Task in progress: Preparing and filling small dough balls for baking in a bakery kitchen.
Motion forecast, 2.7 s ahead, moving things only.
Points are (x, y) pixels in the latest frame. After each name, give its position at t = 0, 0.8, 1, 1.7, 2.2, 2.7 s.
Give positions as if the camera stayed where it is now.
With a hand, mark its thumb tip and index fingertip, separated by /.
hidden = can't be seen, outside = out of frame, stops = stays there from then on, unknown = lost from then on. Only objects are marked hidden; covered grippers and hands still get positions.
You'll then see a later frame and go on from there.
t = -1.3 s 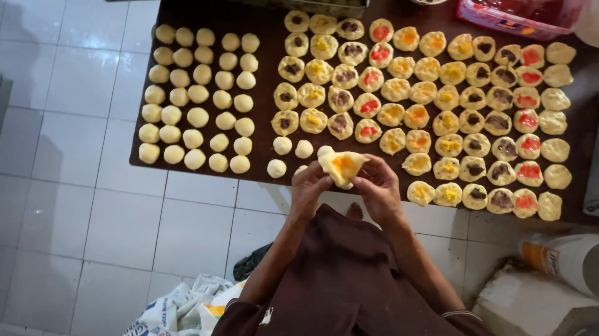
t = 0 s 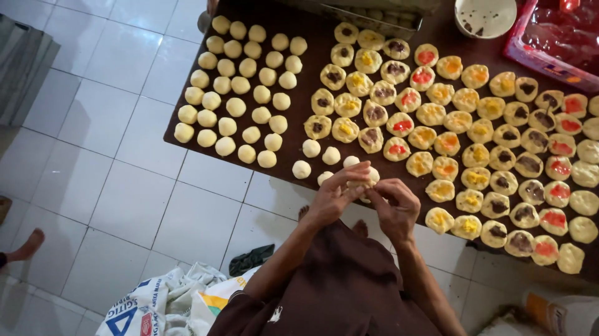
dough piece with orange filling: (364, 179) (369, 181) (361, 184) (386, 194) (399, 185) (386, 187)
left hand: (362, 189)/(370, 180) (368, 183)/(381, 176) (349, 171)/(363, 175) (368, 200)/(375, 179) (359, 198)/(364, 179) (347, 189)/(351, 172)
right hand: (367, 192)/(371, 186) (393, 201)/(393, 182) (392, 198)/(395, 178) (387, 203)/(388, 184) (393, 188)/(392, 179) (417, 202)/(416, 210)

